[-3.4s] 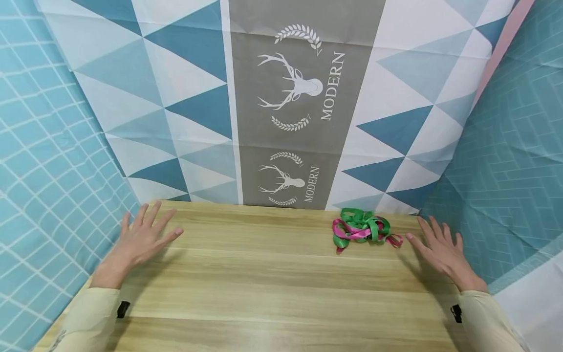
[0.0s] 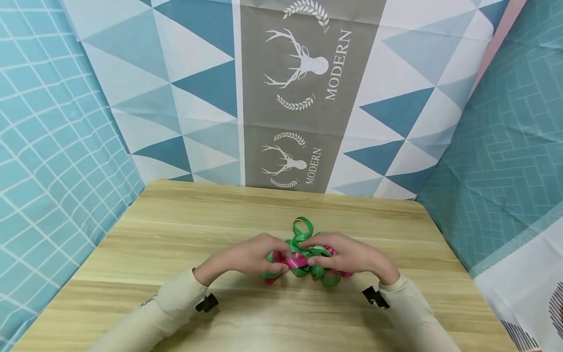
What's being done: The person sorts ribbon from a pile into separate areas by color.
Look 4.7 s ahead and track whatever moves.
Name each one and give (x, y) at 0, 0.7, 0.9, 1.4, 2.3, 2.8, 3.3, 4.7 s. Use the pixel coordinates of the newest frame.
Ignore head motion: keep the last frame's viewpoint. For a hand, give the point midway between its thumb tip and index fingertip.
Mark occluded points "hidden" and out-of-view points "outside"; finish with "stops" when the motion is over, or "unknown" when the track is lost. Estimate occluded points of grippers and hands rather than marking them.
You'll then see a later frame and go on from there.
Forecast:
pink satin ribbon: (296, 262) (279, 233) (278, 211) (283, 183) (279, 193) stops
green satin ribbon: (293, 271) (280, 279) stops
left hand: (283, 273) (255, 237) (234, 216) (195, 190) (191, 188) (179, 184) (205, 191) (274, 246)
right hand: (300, 258) (325, 234) (343, 210) (362, 180) (356, 198) (372, 198) (341, 220) (290, 257)

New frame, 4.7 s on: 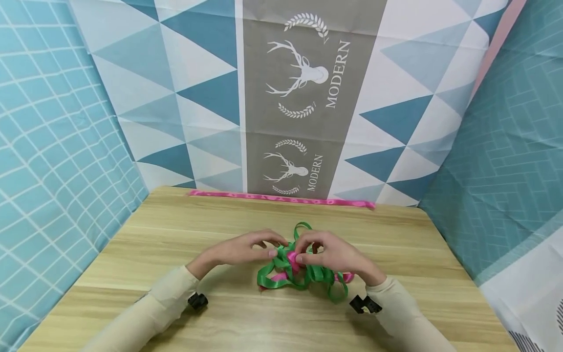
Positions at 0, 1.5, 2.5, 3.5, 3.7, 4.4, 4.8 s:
pink satin ribbon: (295, 260) (306, 231) (278, 202) (282, 200) (281, 203) stops
left hand: (275, 251) (246, 231) (192, 183) (189, 191) (191, 196) (191, 197) (190, 179)
right hand: (291, 262) (326, 230) (357, 227) (361, 204) (359, 210) (359, 214) (371, 216)

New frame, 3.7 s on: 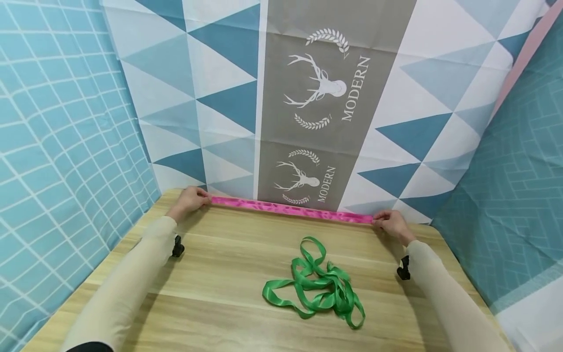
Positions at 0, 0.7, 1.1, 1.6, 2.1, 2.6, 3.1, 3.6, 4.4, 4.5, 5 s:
green satin ribbon: (313, 281) (313, 281) (313, 281) (313, 281) (307, 279) (305, 279) (309, 275) (312, 256) (305, 230) (306, 227) (307, 224)
left hand: (203, 200) (203, 200) (203, 183) (238, 205) (265, 236) (283, 245) (302, 277) (287, 258) (272, 223) (271, 222) (261, 222)
right hand: (370, 222) (370, 227) (382, 229) (354, 248) (301, 287) (303, 287) (312, 284) (332, 262) (358, 233) (362, 231) (370, 230)

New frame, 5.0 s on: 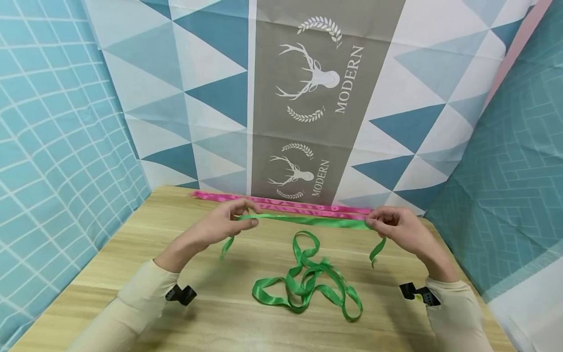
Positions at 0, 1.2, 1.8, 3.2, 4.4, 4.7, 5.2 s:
green satin ribbon: (301, 220) (288, 218) (285, 224) (277, 237) stops
long green satin ribbon: (313, 267) (313, 267) (313, 267) (313, 267) (305, 267) (308, 258) (309, 279)
left hand: (253, 219) (194, 213) (189, 216) unknown
right hand: (365, 225) (368, 226) (369, 234) (368, 246) (304, 272) (308, 269) (314, 287)

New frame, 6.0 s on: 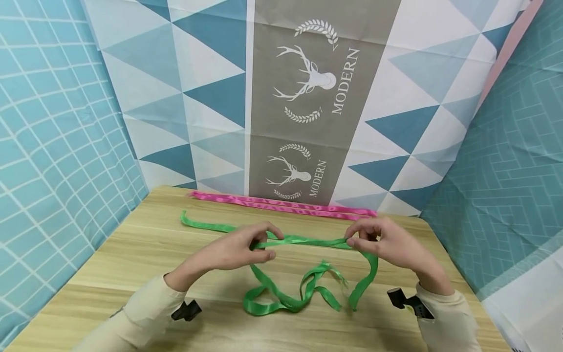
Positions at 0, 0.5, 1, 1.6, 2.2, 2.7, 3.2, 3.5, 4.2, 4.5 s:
long green satin ribbon: (308, 242) (306, 214) (301, 208) (293, 212) (290, 227) (294, 248) (298, 248) stops
left hand: (273, 249) (245, 215) (205, 205) (175, 202) (161, 211) (154, 221) (179, 234) (167, 236) (152, 228) unknown
right hand: (344, 243) (365, 223) (379, 223) (388, 232) (381, 242) (382, 258) (383, 260) (392, 263) (415, 260) (405, 243)

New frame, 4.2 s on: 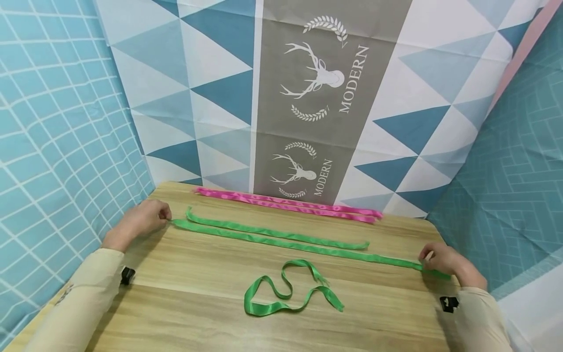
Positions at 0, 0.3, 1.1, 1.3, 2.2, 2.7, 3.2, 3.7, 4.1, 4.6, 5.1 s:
green satin ribbon: (270, 291) (270, 291) (265, 294) (264, 293) (272, 261) (275, 252) (272, 238) (271, 237) (269, 261) (266, 281) (269, 246)
right hand: (421, 263) (411, 245) (271, 297) (272, 298) (299, 252) (312, 241) (322, 240) (312, 264) (280, 257) (270, 284) (287, 253)

